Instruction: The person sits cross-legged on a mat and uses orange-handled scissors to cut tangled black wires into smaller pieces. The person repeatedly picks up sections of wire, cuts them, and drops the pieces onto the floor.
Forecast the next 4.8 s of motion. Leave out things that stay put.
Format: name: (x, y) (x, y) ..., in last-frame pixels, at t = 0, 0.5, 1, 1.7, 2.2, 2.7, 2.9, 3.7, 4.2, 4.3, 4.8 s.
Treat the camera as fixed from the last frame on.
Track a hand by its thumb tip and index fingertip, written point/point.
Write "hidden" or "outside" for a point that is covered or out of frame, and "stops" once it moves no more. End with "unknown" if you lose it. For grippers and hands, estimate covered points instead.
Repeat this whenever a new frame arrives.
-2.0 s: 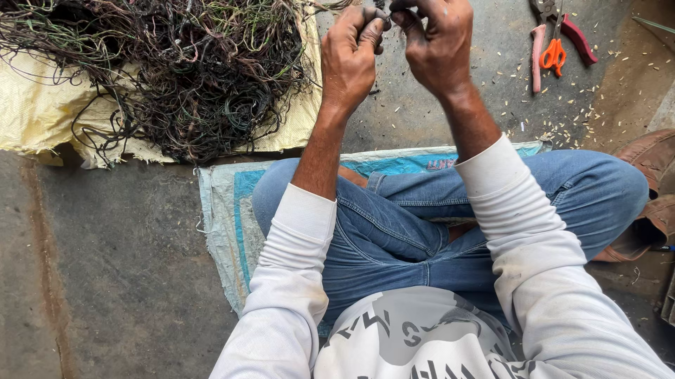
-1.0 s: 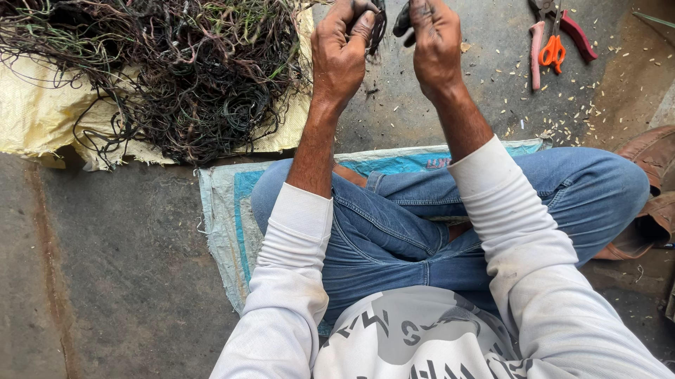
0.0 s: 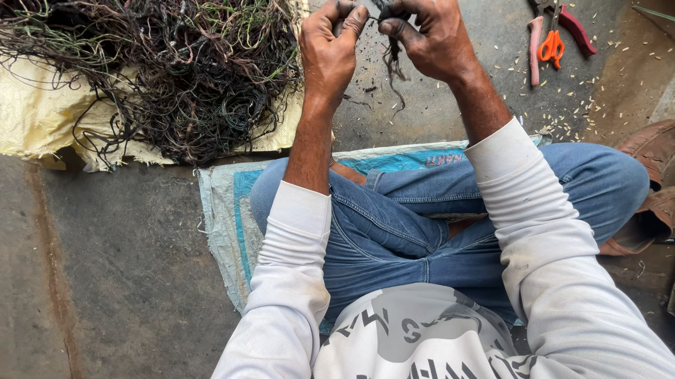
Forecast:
orange-handled scissors: (554, 35) (554, 35) (554, 35) (554, 35) (554, 35) (560, 39) (557, 40) (413, 92) (398, 101) (399, 93) (415, 74)
small bundle of black wires: (389, 29) (384, 16) (412, 5) (419, 17) (387, 42) (393, 17) (395, 26) (385, 17) (393, 33) (397, 35) (405, 28)
left hand: (363, 9)/(366, 18) outside/(352, 6) (345, 0)/(339, 9) (384, 34)/(374, 40) (353, 26)/(350, 30) (366, 29)/(360, 29) (367, 30)/(366, 33) (363, 16)/(356, 11) (359, 6)/(358, 22) (358, 10)/(361, 19) (377, 29)/(376, 26)
right hand: (387, 27)/(387, 20) (379, 38)/(383, 22) (443, 11)/(433, 14) (454, 19)/(447, 30) unknown

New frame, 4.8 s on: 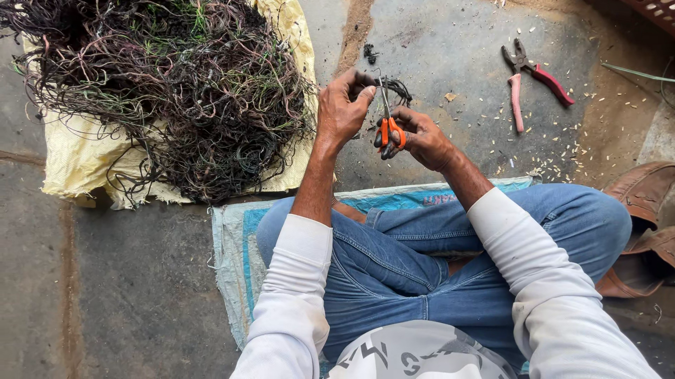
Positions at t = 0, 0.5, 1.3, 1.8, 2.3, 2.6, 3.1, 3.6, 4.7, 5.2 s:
orange-handled scissors: (388, 120) (390, 121) (386, 129) (407, 110) (426, 92) (429, 91) (431, 91) (445, 83) (401, 77) (387, 76)
small bundle of black wires: (393, 85) (395, 88) (391, 89) (385, 86) (384, 88) (379, 87) (378, 84) (390, 82) (373, 96) (366, 94)
left hand: (370, 87)/(369, 84) (377, 90)/(373, 90) (375, 95)/(375, 93) (369, 88)/(369, 86) (342, 73)/(343, 77) (342, 101)/(340, 75) (346, 87)/(342, 84) (354, 89)/(353, 89) (355, 103)/(351, 100) (359, 101)/(354, 101)
right hand: (395, 135)/(382, 124) (392, 138)/(383, 122) (396, 135)/(382, 121) (411, 117)/(399, 104) (417, 106)/(418, 78) (419, 102)/(417, 77) (419, 101)/(413, 81) (436, 104)/(426, 73) (384, 95)/(398, 74) (377, 93)/(390, 73)

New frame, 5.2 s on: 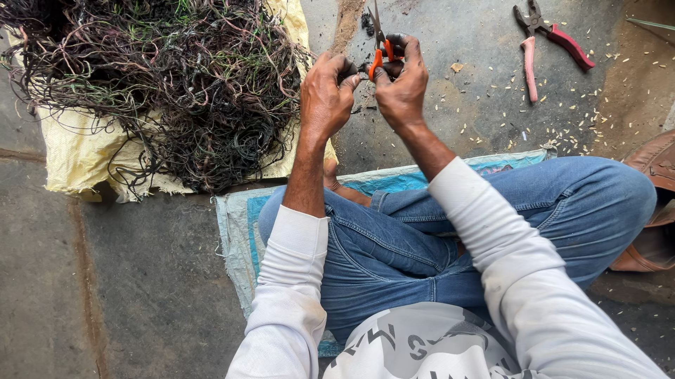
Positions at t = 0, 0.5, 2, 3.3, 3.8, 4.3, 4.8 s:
orange-handled scissors: (380, 48) (381, 40) (377, 49) (423, 108) stops
small bundle of black wires: (364, 69) (360, 59) (363, 48) (363, 59) (357, 56) stops
left hand: (356, 77)/(350, 77) (352, 70)/(351, 70) (344, 55)/(346, 55) (350, 59)/(351, 59) (352, 62)/(353, 67) (349, 62)/(353, 61) (337, 50)/(344, 52)
right hand: (376, 67)/(389, 43) (373, 58)/(387, 38) (370, 63)/(382, 41) (390, 72)/(389, 62) (362, 58)/(360, 51) (360, 50)/(367, 50) (373, 46)/(369, 28)

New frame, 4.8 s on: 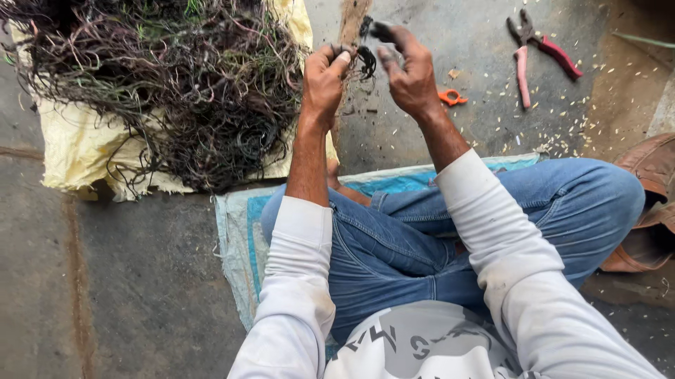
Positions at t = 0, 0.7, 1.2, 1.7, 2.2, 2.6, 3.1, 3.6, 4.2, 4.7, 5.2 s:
orange-handled scissors: (447, 97) (447, 97) (447, 97) (447, 97) (447, 97) (434, 94) (419, 71) (389, 92) (398, 87) (405, 82) (430, 72)
small bundle of black wires: (364, 57) (359, 50) (360, 51) (358, 57) (370, 59) (372, 57) (372, 59) (377, 61) (382, 71) (386, 78) (378, 74)
left hand: (348, 50)/(354, 52) (350, 53)/(346, 54) (350, 55)/(349, 55) (346, 49)/(346, 64) (350, 56)/(351, 59) (350, 57)/(348, 65) (351, 59)/(353, 61) (356, 61)/(358, 61) (364, 68)/(364, 70) (371, 77)/(370, 79) (362, 71)/(364, 75)
right hand: (383, 46)/(379, 29) (371, 54)/(368, 48) (367, 51)/(367, 47) (364, 57)/(362, 53) (421, 47)/(422, 40) (439, 108)/(444, 94) (417, 95)/(418, 80) (394, 119)/(384, 109) (395, 114)/(385, 102) (398, 106)/(382, 94) (414, 100)/(393, 94)

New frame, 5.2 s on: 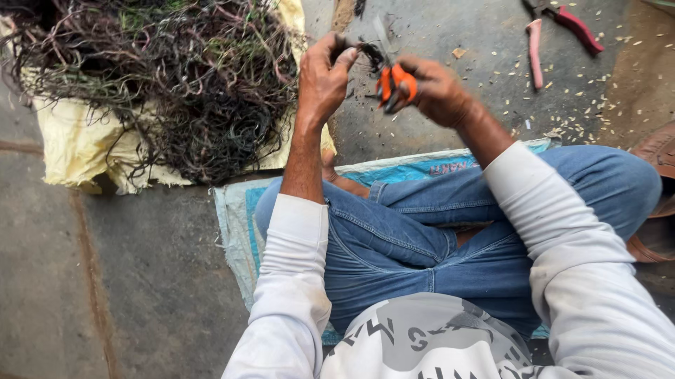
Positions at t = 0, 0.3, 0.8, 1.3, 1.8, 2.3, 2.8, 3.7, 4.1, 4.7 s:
orange-handled scissors: (392, 67) (378, 90) (377, 88) (376, 79) (373, 71) (373, 66) (377, 67) (433, 53) (455, 38) (414, 31)
small bundle of black wires: (370, 52) (370, 45) (375, 45) (379, 44) (384, 41) (385, 37) (385, 35) (372, 43) (358, 54) (381, 51)
left hand: (351, 48)/(355, 53) (349, 40)/(350, 46) (348, 36)/(350, 42) (351, 40)/(352, 44) (346, 37)/(349, 40) (352, 41)/(352, 39) (352, 39)/(358, 36) (346, 43)/(350, 33) (338, 54)/(332, 33) (366, 50)/(363, 51)
right hand: (406, 82)/(385, 75) (389, 108)/(371, 92) (391, 108)/(374, 90) (388, 100)/(375, 79) (387, 95)/(366, 67) (386, 91)/(373, 63) (388, 90)/(378, 64) (441, 74)/(421, 48) (453, 66)/(472, 33) (398, 58)/(411, 28)

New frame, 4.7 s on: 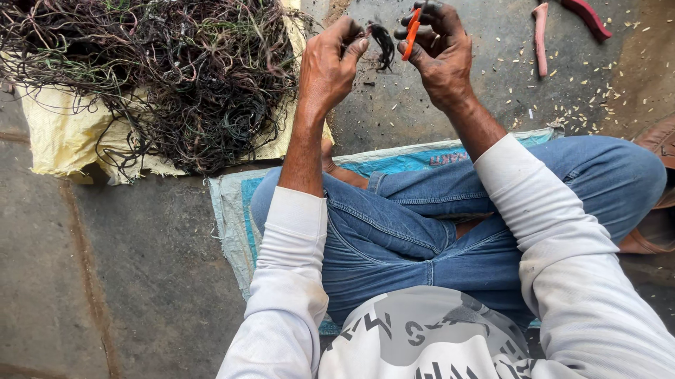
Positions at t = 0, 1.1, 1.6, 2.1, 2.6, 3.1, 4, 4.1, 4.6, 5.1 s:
orange-handled scissors: (416, 19) (420, 14) (423, 16) (424, 16) (433, 14) (376, 77) (378, 76) (378, 76) (384, 72) (388, 65)
small bundle of black wires: (381, 39) (405, 43) (406, 42) (405, 47) (388, 18) (394, 24) (397, 18) (398, 17) (398, 18) (419, 13)
left hand: (365, 39)/(361, 40) (381, 50)/(377, 32) (380, 47)/(380, 41) (378, 55)/(380, 49) (347, 31)/(352, 29) (342, 26)/(352, 26) (345, 26)/(352, 23) (345, 26)/(351, 24) (349, 26)/(356, 25) (364, 31)/(371, 24)
right hand: (398, 47)/(412, 15) (414, 34)/(418, 12) (411, 28)/(419, 14) (413, 29)/(421, 10) (425, 31)/(427, 19) (386, 97)/(372, 84) (390, 96)/(375, 83) (391, 96)/(376, 84) (397, 93)/(381, 79) (406, 87)/(378, 63)

